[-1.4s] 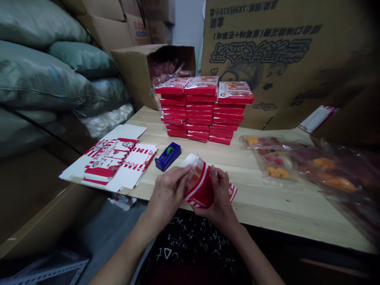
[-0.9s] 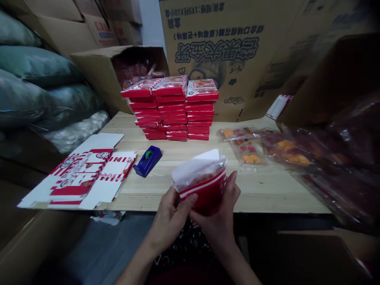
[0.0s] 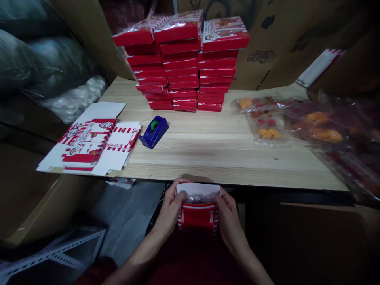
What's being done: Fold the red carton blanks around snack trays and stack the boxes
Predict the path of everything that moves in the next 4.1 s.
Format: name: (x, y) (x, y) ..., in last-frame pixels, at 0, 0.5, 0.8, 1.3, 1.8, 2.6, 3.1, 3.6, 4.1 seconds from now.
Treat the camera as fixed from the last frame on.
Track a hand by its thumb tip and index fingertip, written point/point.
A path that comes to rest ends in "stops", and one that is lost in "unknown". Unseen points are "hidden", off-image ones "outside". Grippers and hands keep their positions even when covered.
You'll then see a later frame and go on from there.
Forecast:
clear wrapped snack tray: (199, 198) (198, 193) (199, 193) (200, 190) hidden hidden hidden hidden hidden
left hand: (188, 195)/(190, 184) (187, 189)/(189, 184) (189, 189)/(192, 181) (187, 191)/(194, 184) (187, 195)/(197, 192) (190, 186)/(198, 184) (185, 195)/(198, 188) (188, 194)/(198, 188) (144, 134)/(143, 137)
right hand: (211, 193)/(207, 187) (217, 188)/(210, 185) (215, 190)/(210, 185) (214, 191)/(207, 185) (216, 196)/(207, 199) (204, 188)/(196, 183) (205, 204)/(198, 185) (204, 198)/(195, 190) (207, 196)/(202, 192)

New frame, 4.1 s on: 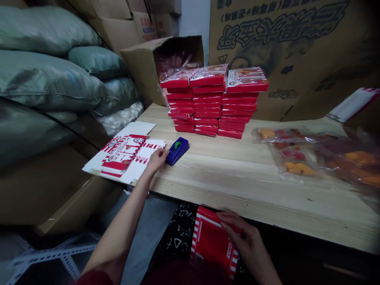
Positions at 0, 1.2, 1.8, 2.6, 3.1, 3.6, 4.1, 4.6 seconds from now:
red and white snack carton: (215, 241) (232, 178) (228, 178) (291, 84) (242, 69) stops
red and white snack carton: (123, 154) (123, 154) (123, 154) (123, 154) (123, 154) (123, 155) (125, 139) (210, 186)
left hand: (169, 151)/(168, 153) (182, 163)/(184, 163) (228, 171)/(206, 152) (163, 154)/(160, 143) (134, 158)/(127, 153) (135, 154)/(128, 151) (114, 147)/(119, 146) (205, 165)/(203, 155)
right hand: (224, 224)/(218, 218) (253, 184)/(246, 176) (238, 185)/(232, 168) (321, 106)/(318, 86) (251, 83)/(240, 78) (251, 138)/(248, 135) (237, 167)/(234, 165) (223, 188)/(214, 185)

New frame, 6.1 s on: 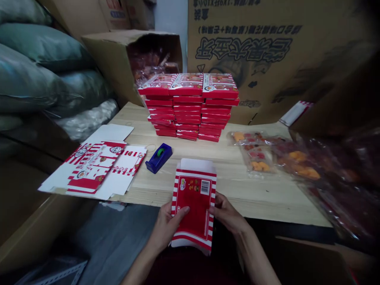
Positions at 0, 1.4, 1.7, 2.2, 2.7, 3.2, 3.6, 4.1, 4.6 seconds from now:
red and white snack carton: (194, 206) (195, 227) (196, 221) (196, 230) (194, 227) stops
left hand: (188, 207)/(191, 206) (184, 195)/(184, 204) (184, 187)/(179, 178) (187, 198)/(190, 190) (186, 195)/(192, 192) (190, 197)/(193, 192) (191, 194)/(192, 193) (195, 193)/(197, 192) unknown
right hand: (208, 210)/(200, 192) (208, 197)/(208, 200) (207, 187)/(207, 178) (206, 197)/(204, 191) (206, 194)/(203, 194) (205, 199)/(199, 193) (204, 194)/(199, 191) stops

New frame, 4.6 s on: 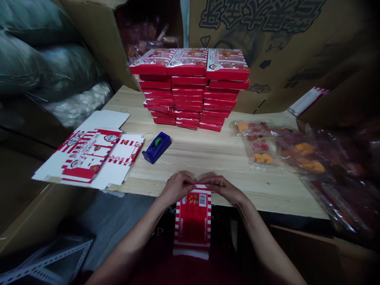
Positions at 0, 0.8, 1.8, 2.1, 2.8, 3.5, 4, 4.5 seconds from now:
right hand: (205, 186)/(199, 183) (205, 191)/(199, 180) (208, 188)/(202, 184) (206, 187)/(201, 184) (206, 189)/(201, 188) (214, 196)/(207, 194) (207, 198)/(201, 189) (207, 200)/(201, 193)

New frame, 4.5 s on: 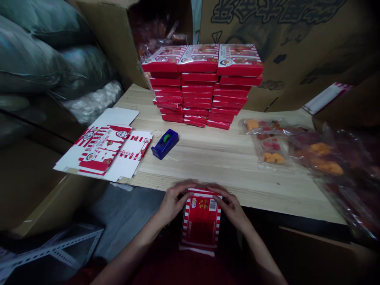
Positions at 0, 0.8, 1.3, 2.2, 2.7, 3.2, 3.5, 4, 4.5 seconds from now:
red and white snack carton: (201, 220) (201, 220) (203, 212) (206, 214) (217, 159) (211, 164) (214, 161) (205, 193) (200, 177)
left hand: (192, 193)/(197, 185) (192, 193)/(196, 189) (176, 171)/(179, 164) (156, 146)/(156, 150) (160, 156)/(161, 156) (207, 159)/(187, 139) (206, 155)/(187, 138) (205, 156)/(206, 149) (196, 165)/(200, 162)
right hand: (214, 196)/(208, 189) (210, 195)/(205, 187) (218, 188)/(215, 185) (224, 191)/(222, 187) (238, 166)/(240, 162) (221, 177)/(217, 170) (224, 173)/(222, 167) (235, 167)/(232, 164) (227, 170)/(226, 167)

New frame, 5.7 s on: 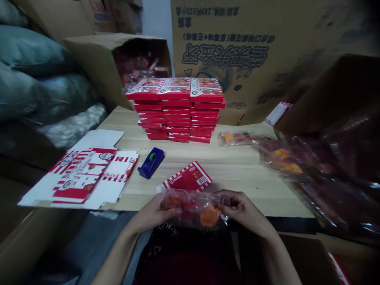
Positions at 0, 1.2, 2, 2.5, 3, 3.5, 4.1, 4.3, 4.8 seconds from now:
red and white snack carton: (187, 181) (190, 187) (190, 188) (193, 186) (185, 184) (202, 174) (200, 182) (200, 182) (192, 227)
clear wrapped snack tray: (194, 208) (147, 205) (150, 196) (166, 187) (179, 170) (203, 169) (200, 180) (200, 179) (195, 206)
right hand: (219, 204)/(213, 197) (185, 206)/(170, 176) (184, 205)/(171, 174) (187, 203)/(176, 171) (178, 199)/(190, 164) (186, 190)/(229, 169) (216, 176)/(213, 179) (212, 178)/(212, 180) (208, 205)/(205, 199)

